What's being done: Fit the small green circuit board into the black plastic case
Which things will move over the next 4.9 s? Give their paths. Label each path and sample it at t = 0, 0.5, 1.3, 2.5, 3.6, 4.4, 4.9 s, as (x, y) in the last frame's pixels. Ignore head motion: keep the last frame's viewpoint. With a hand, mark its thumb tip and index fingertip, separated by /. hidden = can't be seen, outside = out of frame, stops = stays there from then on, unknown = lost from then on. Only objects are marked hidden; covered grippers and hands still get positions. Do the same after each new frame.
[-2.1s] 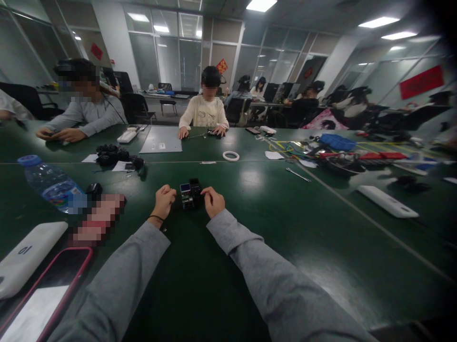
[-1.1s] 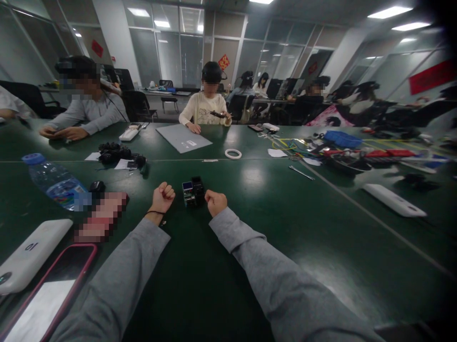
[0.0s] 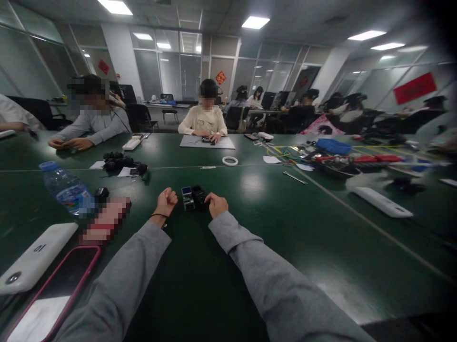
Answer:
black plastic case: (199, 198) (212, 203) (215, 198) (224, 194) (224, 193) (221, 195) (221, 195)
left hand: (172, 192)/(166, 196) (175, 198)/(174, 197) (183, 206)/(178, 188) (187, 213)/(182, 194) (179, 201)/(182, 184) (188, 196)/(185, 188) (185, 196)/(185, 193)
right hand: (213, 200)/(206, 201) (232, 197)/(228, 191) (220, 207)/(220, 190) (226, 202)/(231, 189) (226, 201)/(232, 189) (223, 202)/(226, 191) (222, 202)/(227, 191)

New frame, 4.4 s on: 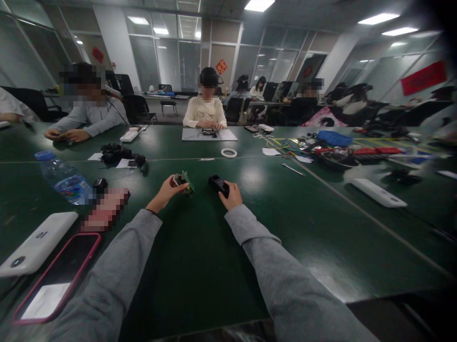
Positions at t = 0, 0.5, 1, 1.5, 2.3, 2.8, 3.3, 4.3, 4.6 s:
black plastic case: (218, 185) (219, 186) (220, 184) (219, 186) (345, 214) (345, 220) (345, 231) stops
left hand: (186, 186)/(183, 178) (183, 186)/(183, 184) (182, 186)/(184, 184) (182, 186)/(184, 184) (181, 187)/(183, 184) (181, 187)/(183, 184) (185, 190)/(184, 182) (171, 177)/(185, 181) (173, 178)/(184, 181)
right hand: (221, 193)/(224, 182) (220, 193)/(225, 182) (227, 185)/(229, 183) (226, 186)/(225, 183) (347, 220)/(366, 215) unknown

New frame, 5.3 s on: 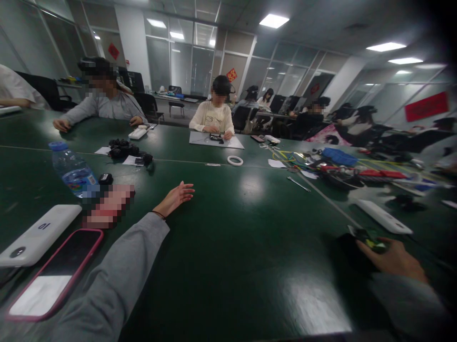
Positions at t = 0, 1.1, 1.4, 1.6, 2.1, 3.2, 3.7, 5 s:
small green circuit board: (369, 240) hidden hidden hidden (357, 246) (200, 200) (202, 199) (204, 197)
black plastic case: (359, 255) (359, 255) (359, 255) (359, 255) (353, 254) (201, 205) (202, 204) (205, 203)
left hand: (184, 183)/(192, 186) (186, 188)/(192, 186) (188, 189)/(192, 186) (188, 189)/(192, 186) (188, 189)/(192, 186) (189, 188)/(190, 187) (195, 196)/(195, 192) (193, 192)/(195, 191)

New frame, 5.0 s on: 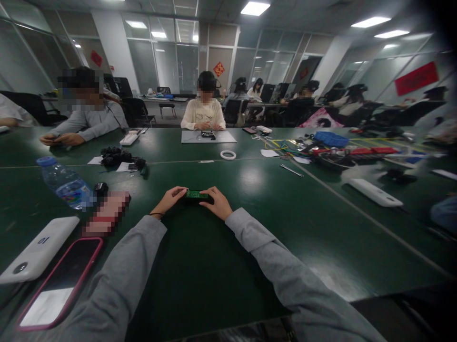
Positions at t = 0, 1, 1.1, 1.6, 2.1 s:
right hand: (201, 203)/(201, 193) (206, 195)/(208, 188) (206, 194)/(208, 188) (208, 193)/(207, 194) (202, 201)/(203, 186)

